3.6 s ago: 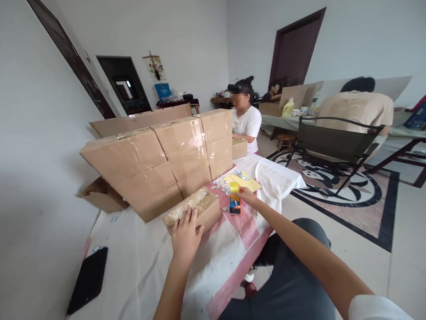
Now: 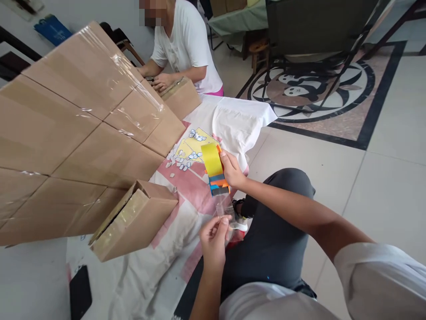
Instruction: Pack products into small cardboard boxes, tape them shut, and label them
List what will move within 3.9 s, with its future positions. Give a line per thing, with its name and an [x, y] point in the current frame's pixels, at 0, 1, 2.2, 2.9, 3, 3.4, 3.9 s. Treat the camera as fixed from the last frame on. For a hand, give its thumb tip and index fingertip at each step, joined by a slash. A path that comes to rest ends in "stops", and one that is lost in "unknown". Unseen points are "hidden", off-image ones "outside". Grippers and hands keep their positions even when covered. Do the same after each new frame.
tape dispenser with yellow roll: [215, 169] [217, 176] [217, 182] [219, 185] stops
left hand: [224, 216]/[229, 218] [222, 204]/[225, 216] [226, 206]/[222, 222] [227, 207]/[227, 217] [227, 207]/[228, 215] [228, 209]/[227, 221] [225, 211]/[226, 217]
right hand: [221, 150]/[217, 161] [222, 153]/[221, 164] [220, 162]/[215, 166] [220, 165]/[215, 166] [220, 166]/[215, 166] stops

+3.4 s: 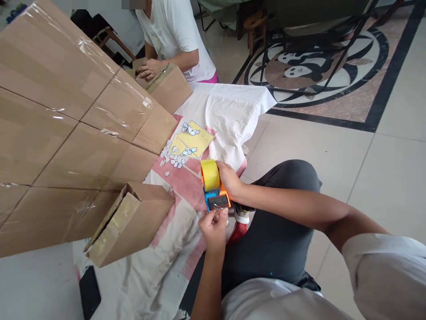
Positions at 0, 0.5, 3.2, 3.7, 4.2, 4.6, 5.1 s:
small taped cardboard box: [130, 222] [130, 222] [130, 222] [130, 222] [130, 222] [135, 219] [145, 210]
tape dispenser with yellow roll: [213, 184] [213, 185] [197, 156] [192, 154] stops
strip of clear tape: [219, 209] [219, 212] hidden [171, 223] [170, 228] [74, 244] hidden
right hand: [214, 163]/[208, 164] [213, 165]/[206, 166] [189, 145]/[191, 141] [171, 232]/[169, 224] [136, 241]/[154, 232] [53, 254]/[71, 248] [114, 205]/[118, 204]

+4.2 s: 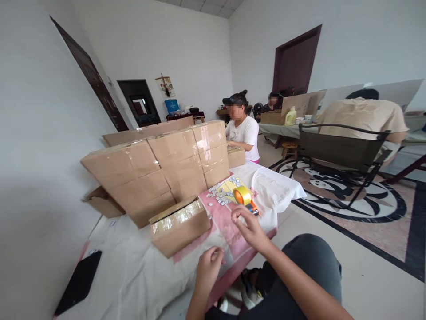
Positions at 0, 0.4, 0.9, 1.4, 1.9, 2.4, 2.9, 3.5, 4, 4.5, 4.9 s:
tape dispenser with yellow roll: [245, 199] [245, 199] [245, 199] [242, 202] [254, 187] stops
strip of clear tape: [228, 236] [180, 209] hidden hidden hidden hidden hidden hidden hidden hidden hidden
small white label sticker: hidden hidden hidden hidden hidden hidden hidden hidden [223, 197] [211, 214] [207, 214]
left hand: [222, 248]/[225, 254] [184, 224]/[169, 208] [183, 229]/[185, 215] [189, 227]/[188, 215] [192, 225]/[188, 215] [192, 226]/[188, 215] [192, 227]/[188, 215] [193, 226]/[188, 215] [192, 226]/[188, 214] stops
right hand: [233, 219]/[233, 225] [189, 205]/[191, 208] [181, 205]/[182, 205] [230, 194]/[236, 185] [250, 181]/[256, 175] [240, 193]/[235, 186] [240, 194]/[238, 196] [227, 200]/[227, 199] [223, 202]/[220, 201] [208, 215]/[211, 214] [205, 215]/[208, 212]

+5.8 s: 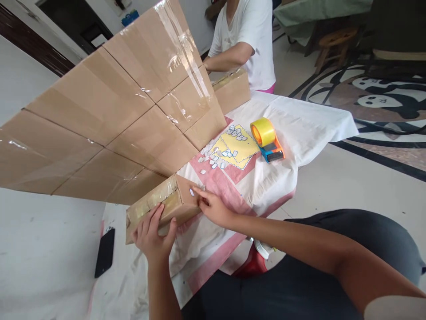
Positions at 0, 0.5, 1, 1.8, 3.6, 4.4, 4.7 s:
small taped cardboard box: [164, 207] [164, 206] [164, 207] [160, 211] [181, 187] [272, 95] [262, 95]
left hand: [172, 216]/[163, 205] [172, 216]/[163, 205] [172, 215]/[163, 205] [170, 218]/[163, 207] [191, 222]/[187, 213] [215, 214]/[216, 200] [214, 214]/[216, 201]
right hand: [199, 202]/[189, 191] [201, 203]/[189, 192] [203, 204]/[191, 195] [195, 214]/[188, 192] [214, 198]/[213, 144] [270, 117]/[312, 79] [270, 118]/[297, 81]

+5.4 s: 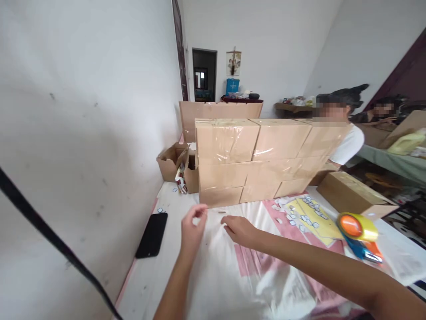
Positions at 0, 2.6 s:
right hand: [226, 227]/[220, 225] [331, 253]/[327, 250]

